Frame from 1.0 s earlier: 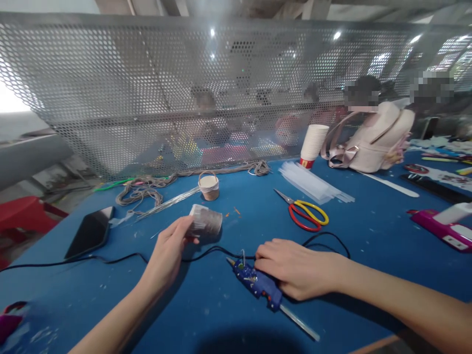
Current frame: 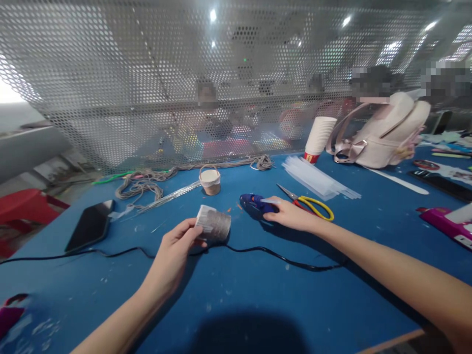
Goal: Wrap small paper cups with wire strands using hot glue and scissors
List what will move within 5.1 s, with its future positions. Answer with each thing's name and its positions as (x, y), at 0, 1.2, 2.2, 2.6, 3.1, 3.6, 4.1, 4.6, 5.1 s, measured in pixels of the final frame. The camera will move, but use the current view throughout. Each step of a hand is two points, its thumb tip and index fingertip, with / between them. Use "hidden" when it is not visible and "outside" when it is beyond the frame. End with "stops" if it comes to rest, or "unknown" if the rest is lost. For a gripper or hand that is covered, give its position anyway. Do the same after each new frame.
twine-wrapped paper cup with white trim: (213, 224) (217, 226) (217, 223) (220, 227) (220, 227) (220, 227) (220, 228) (218, 235) (212, 277)
blue hot glue gun: (256, 206) (246, 228) stops
scissors with red and yellow handles: (307, 204) (317, 206) (267, 255) (268, 254) (269, 260) (266, 261) (266, 261) (271, 263) (269, 246)
left hand: (206, 225)/(210, 228) (207, 233)/(211, 233) (209, 232)/(213, 234) (210, 233)/(214, 237) (208, 232)/(210, 234) (210, 233)/(209, 237) (210, 234)/(209, 238) (207, 230)/(205, 225) (216, 243)/(217, 244)
right hand: (267, 215)/(260, 208) (299, 206)/(297, 185) (265, 258)/(256, 232) (268, 257)/(259, 233) (267, 263)/(257, 238) (265, 263)/(257, 238) (265, 264)/(258, 239) (272, 263)/(264, 237) (274, 252)/(260, 228)

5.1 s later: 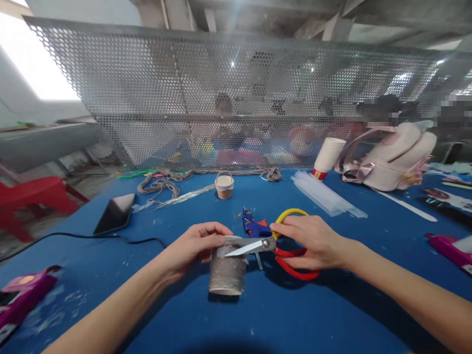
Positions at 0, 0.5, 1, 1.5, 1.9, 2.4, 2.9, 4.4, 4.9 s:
twine-wrapped paper cup with white trim: (227, 267) (221, 286) (218, 292) (217, 291) (215, 239) (214, 227) (216, 221) (235, 233) (241, 236)
blue hot glue gun: (255, 227) (255, 227) (255, 227) (255, 227) (255, 227) (255, 227) (256, 228) (269, 213) (267, 215)
scissors with red and yellow handles: (280, 245) (274, 251) (274, 257) (270, 262) (288, 244) (305, 215) stops
left hand: (233, 238)/(233, 240) (232, 249)/(234, 254) (234, 256)/(236, 263) (232, 255)/(233, 261) (213, 220)/(218, 225) (218, 220)/(214, 227) (214, 211)/(212, 220) (228, 230)/(222, 221) (237, 233)/(231, 225)
right hand: (283, 254)/(271, 230) (278, 261)/(266, 239) (281, 269)/(266, 245) (279, 271)/(264, 251) (293, 250)/(280, 231) (303, 219)/(297, 207) (278, 238)/(261, 226) (255, 228)/(249, 227) (252, 231)/(246, 224)

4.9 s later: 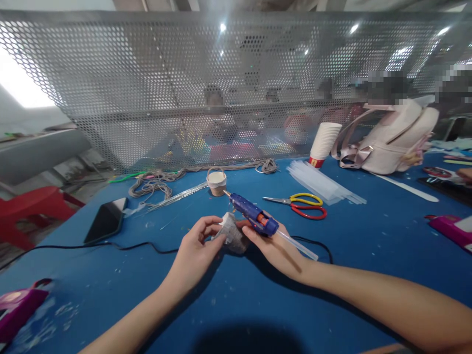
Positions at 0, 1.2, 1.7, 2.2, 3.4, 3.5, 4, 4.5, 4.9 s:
twine-wrapped paper cup with white trim: (233, 235) (225, 235) (227, 233) (222, 237) (229, 234) stops
blue hot glue gun: (253, 213) (255, 259) (256, 258) (262, 260) (256, 273) (257, 273) (256, 271) (257, 275) (255, 277)
left hand: (228, 232)/(223, 225) (222, 236)/(221, 221) (223, 239)/(223, 223) (218, 235)/(215, 232) (218, 231)/(221, 231) (217, 231)/(221, 232) (218, 231)/(223, 235) (218, 236)/(219, 239) (219, 234)/(221, 240)
right hand: (243, 230)/(238, 222) (258, 267)/(257, 270) (258, 266)/(256, 265) (260, 270)/(260, 267) (258, 278)/(255, 274) (258, 277)/(256, 274) (258, 274)/(256, 272) (258, 277)/(257, 274) (259, 275)/(261, 279)

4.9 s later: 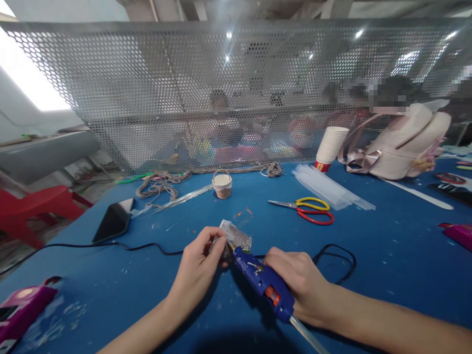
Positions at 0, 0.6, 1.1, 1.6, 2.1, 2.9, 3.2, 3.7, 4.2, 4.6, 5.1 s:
blue hot glue gun: (264, 281) (264, 282) (264, 273) (267, 271) (270, 268) (256, 256) (264, 252) (270, 247) (276, 237) (273, 222) (272, 233)
left hand: (225, 237)/(227, 242) (225, 237)/(227, 242) (226, 239)/(229, 242) (224, 240)/(228, 242) (222, 239)/(226, 240) (231, 244)/(232, 247) (226, 243)/(229, 242) (228, 245)/(225, 236) (227, 249)/(224, 234) (228, 234)/(219, 233) (227, 242)/(211, 244)
right hand: (266, 280)/(268, 284) (266, 280)/(271, 286) (269, 279)/(274, 287) (270, 278)/(276, 283) (273, 278)/(280, 282) (250, 269)/(243, 251) (256, 266)/(256, 256) (258, 260)/(259, 253) (259, 250)/(257, 240) (257, 233)/(255, 224) (250, 251)/(248, 229)

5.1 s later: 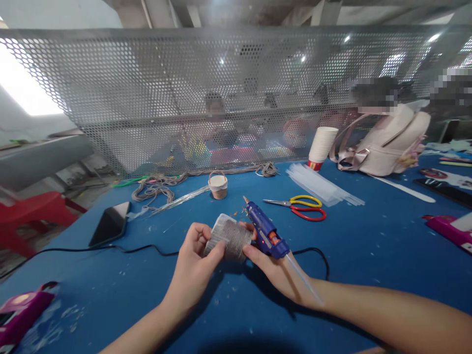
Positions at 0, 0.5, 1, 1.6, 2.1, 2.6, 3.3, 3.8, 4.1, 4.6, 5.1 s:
twine-wrapped paper cup with white trim: (229, 239) (231, 239) (231, 238) (237, 235) (235, 235) (237, 230) (236, 232) (236, 231) (224, 229) (219, 238) (217, 240)
blue hot glue gun: (266, 230) (266, 238) (268, 233) (273, 227) (270, 228) (272, 222) (272, 220) (269, 218) (274, 207) (250, 238) (252, 243)
left hand: (223, 240)/(208, 242) (222, 246)/(210, 246) (233, 267)/(238, 270) (233, 281)/(225, 273) (238, 276)/(235, 263) (255, 272)/(246, 247) (202, 222)/(202, 238) (217, 222)/(223, 229) (215, 221)/(218, 228) (212, 232)/(214, 230) (211, 233)/(214, 227)
right hand: (245, 248)/(244, 227) (244, 254)/(244, 230) (245, 248)/(245, 225) (251, 241)/(249, 230) (249, 244)/(247, 222) (251, 232)/(251, 222) (254, 226)/(258, 229) (252, 224)/(256, 227) (257, 218)/(257, 215) (249, 250)/(244, 247) (254, 256)/(248, 256)

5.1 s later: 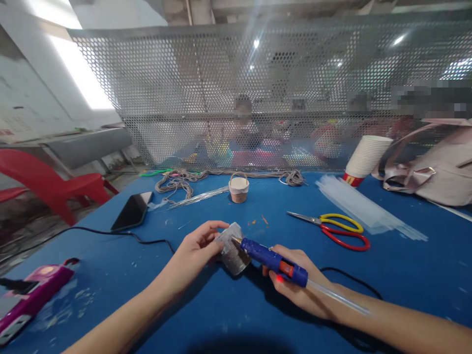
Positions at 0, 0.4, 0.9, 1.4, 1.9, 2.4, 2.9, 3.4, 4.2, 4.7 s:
twine-wrapped paper cup with white trim: (233, 249) (234, 249) (234, 249) (233, 244) (233, 244) (233, 244) (232, 242) (237, 244) (242, 258) (233, 247)
blue hot glue gun: (274, 262) (272, 264) (273, 268) (273, 269) (275, 268) (273, 273) (279, 270) (280, 270) (281, 271) (254, 280)
left hand: (228, 240)/(231, 232) (230, 242)/(233, 233) (230, 245)/(235, 236) (225, 247)/(232, 235) (224, 247)/(232, 235) (224, 248)/(233, 237) (222, 246)/(228, 235) (228, 246)/(230, 233) (235, 250)/(229, 243) (235, 257)/(226, 248)
right hand: (274, 277)/(268, 276) (272, 280)/(268, 277) (272, 282)/(274, 283) (273, 281)/(274, 283) (274, 279)/(279, 283) (276, 285)/(277, 288) (276, 282)/(283, 286) unknown

